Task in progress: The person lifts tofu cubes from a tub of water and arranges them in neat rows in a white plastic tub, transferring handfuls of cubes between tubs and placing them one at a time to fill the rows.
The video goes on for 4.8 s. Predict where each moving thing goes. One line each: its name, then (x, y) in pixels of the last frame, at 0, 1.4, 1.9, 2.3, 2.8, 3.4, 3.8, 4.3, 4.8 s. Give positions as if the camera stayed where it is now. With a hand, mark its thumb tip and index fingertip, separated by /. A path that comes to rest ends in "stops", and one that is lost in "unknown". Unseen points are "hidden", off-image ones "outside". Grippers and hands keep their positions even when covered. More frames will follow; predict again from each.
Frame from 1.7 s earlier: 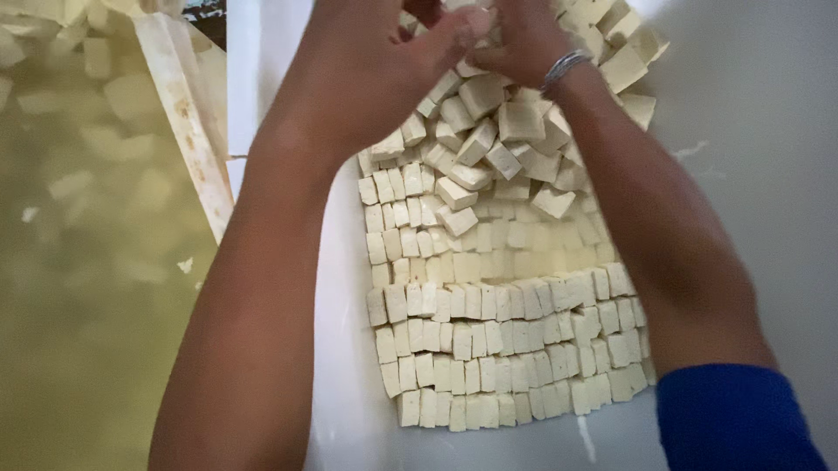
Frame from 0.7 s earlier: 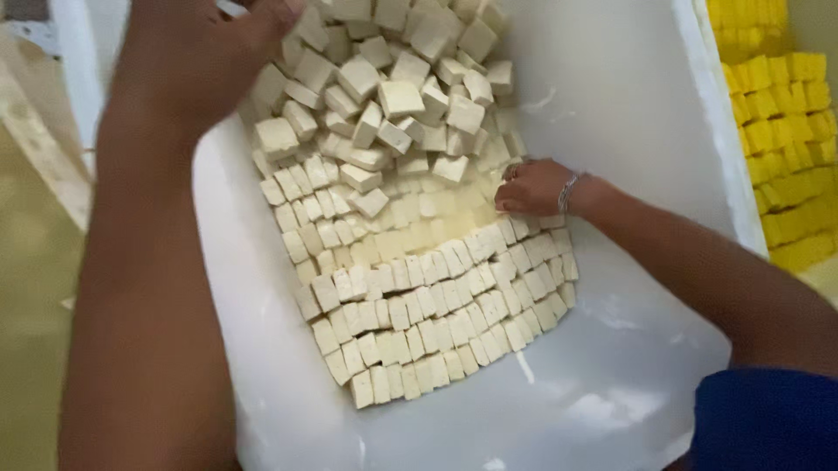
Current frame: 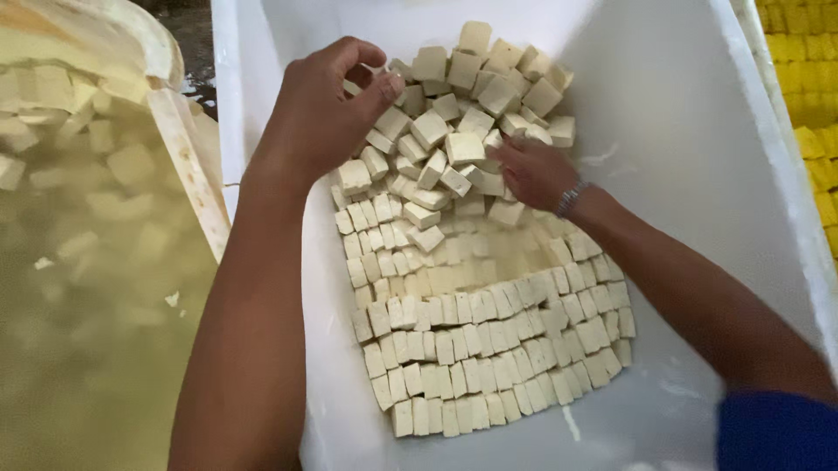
handful of white tofu cubes: (498, 147) (462, 140) (500, 74) (490, 80) (456, 110) (507, 228) (524, 268) (529, 250) (529, 250)
handful of white tofu cubes: hidden hidden hidden hidden hidden hidden hidden (529, 157) (518, 143)
left hand: (397, 80)/(381, 62) (415, 69)/(396, 54) (406, 85)/(387, 62) (407, 88)/(388, 65) (408, 92)/(388, 69) (403, 88)/(385, 57) (394, 92)/(375, 63) (395, 97)/(375, 74) (396, 96)/(375, 77)
right hand: (506, 169)/(493, 158) (472, 158)/(486, 130) (491, 101)/(506, 72) (499, 110)/(504, 67) (472, 148)/(465, 100) (524, 249)/(492, 219) (528, 279)/(497, 264) (519, 183)/(524, 162) (517, 144)/(531, 134)

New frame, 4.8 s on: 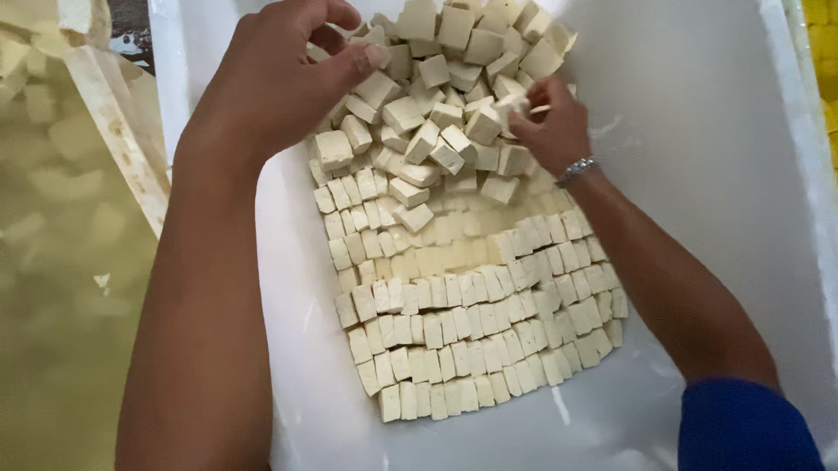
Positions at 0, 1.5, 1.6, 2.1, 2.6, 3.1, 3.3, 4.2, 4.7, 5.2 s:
handful of white tofu cubes: (515, 110) (441, 217) (443, 244) (465, 263) (459, 250) stops
handful of white tofu cubes: hidden hidden hidden hidden (439, 126) (387, 112) (387, 111) hidden hidden (443, 66)
right hand: (512, 110)/(528, 98) (468, 233)/(458, 202) (469, 255)/(456, 240) (475, 274)/(442, 251) (434, 167)/(430, 141) (380, 125)/(395, 83) (386, 125)/(403, 66) (375, 93)/(381, 90) (364, 106)/(370, 97) (378, 100)/(383, 77)

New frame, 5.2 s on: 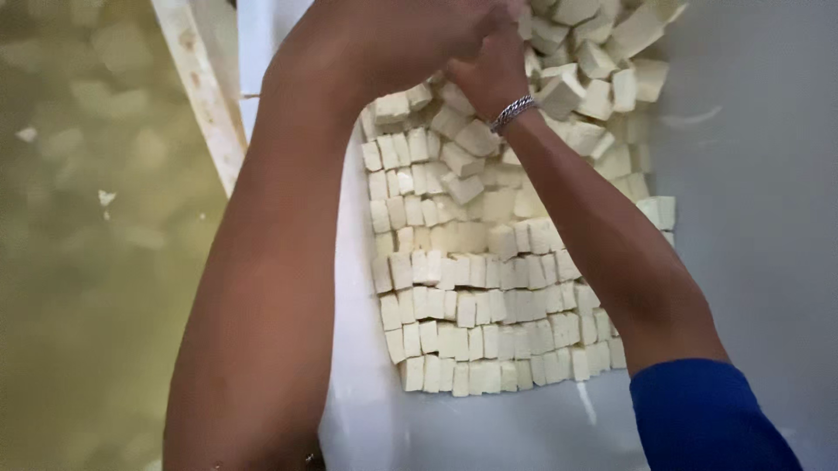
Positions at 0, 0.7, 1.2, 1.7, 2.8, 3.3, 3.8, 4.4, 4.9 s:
handful of white tofu cubes: (519, 26) (479, 124) (451, 192) (448, 238) (467, 238) stops
handful of white tofu cubes: hidden hidden hidden hidden (445, 150) (453, 161) (398, 59) (396, 115) (384, 223)
left hand: (496, 13)/(475, 22) (502, 9)/(451, 6) unknown
right hand: (441, 56)/(450, 30) (386, 66)/(399, 34) (461, 206)/(438, 160) (475, 257)/(432, 231) (436, 155)/(440, 128) (442, 187)/(447, 147) (377, 85)/(401, 37) (404, 138)/(408, 72) (411, 237)/(374, 222)

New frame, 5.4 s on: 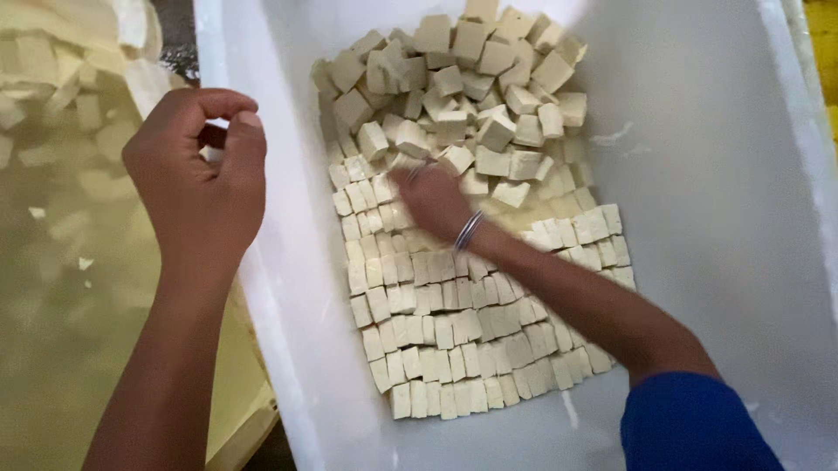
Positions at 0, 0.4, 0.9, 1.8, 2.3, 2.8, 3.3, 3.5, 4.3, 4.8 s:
handful of white tofu cubes: hidden (500, 156) (506, 150) (590, 137) (545, 156) (568, 148) (618, 168) (624, 201) (606, 197) (606, 197)
left hand: (247, 111)/(254, 109) (238, 115)/(245, 113) (229, 117)/(238, 117) (227, 122)/(237, 126) (223, 123)/(235, 126) (222, 128)/(235, 124) (225, 123)/(232, 124) (228, 121)/(233, 122) (227, 124)/(234, 127) (239, 114)/(244, 113)
right hand: (412, 195)/(393, 174) (508, 167)/(507, 150) (486, 165)/(494, 140) (537, 146)/(580, 121) (493, 172)/(534, 140) (522, 163)/(560, 125) (578, 185)/(549, 165) (574, 205)/(547, 195) (543, 203)/(559, 183) (538, 173)/(546, 154)

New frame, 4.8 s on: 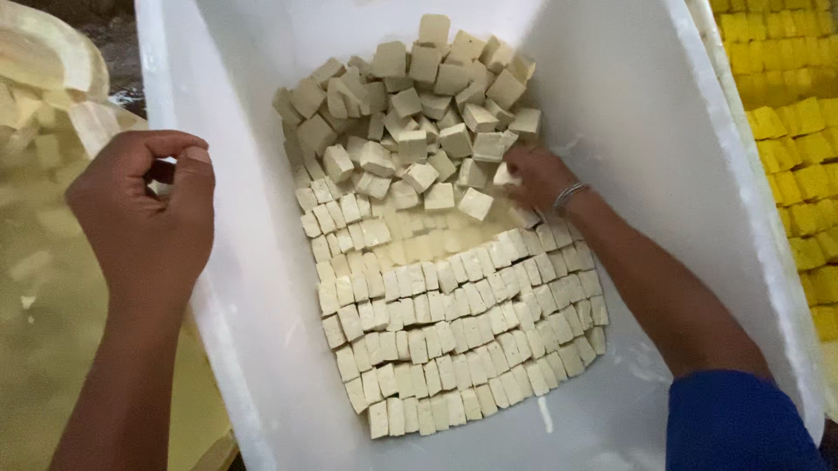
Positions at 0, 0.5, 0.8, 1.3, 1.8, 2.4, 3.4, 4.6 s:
handful of white tofu cubes: (507, 174) (485, 145) (465, 189) (425, 181) (422, 188) (467, 213) (470, 234) (478, 218)
right hand: (505, 184)/(511, 165) (490, 167)/(489, 144) (472, 216)/(463, 190) (448, 202)/(448, 169) (442, 214)/(431, 187) (491, 216)/(463, 207) (465, 234)/(471, 234) (466, 196)/(473, 184)

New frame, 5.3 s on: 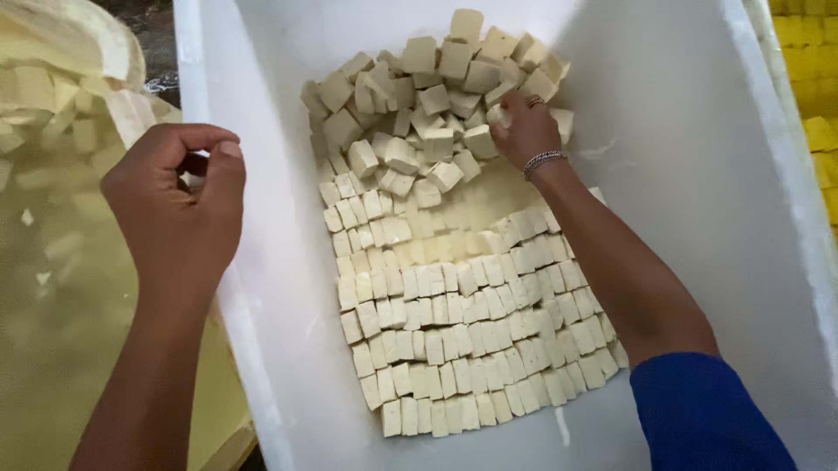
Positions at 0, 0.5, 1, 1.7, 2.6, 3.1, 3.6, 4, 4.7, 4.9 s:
handful of white tofu cubes: (499, 116) (480, 81) (417, 84) (435, 75) (446, 247) (459, 241) stops
handful of white tofu cubes: hidden hidden hidden hidden hidden (442, 178) (430, 138) (433, 186) (347, 158) (350, 160)
left hand: (226, 142)/(232, 142) (238, 143)/(243, 142) (246, 134)/(249, 137) (251, 132)/(254, 132) (247, 131)/(252, 131) (246, 131)/(252, 133) (244, 135)/(249, 138) (246, 134)/(250, 135) (253, 128)/(256, 130) (259, 132)/(260, 132)
right hand: (498, 120)/(512, 95) (476, 90)/(493, 66) (418, 105)/(423, 61) (431, 101)/(446, 45) (480, 268)/(440, 247) (436, 189)/(450, 164) (436, 153)/(432, 136) (442, 204)/(432, 181) (360, 173)/(333, 159) (373, 171)/(328, 164)

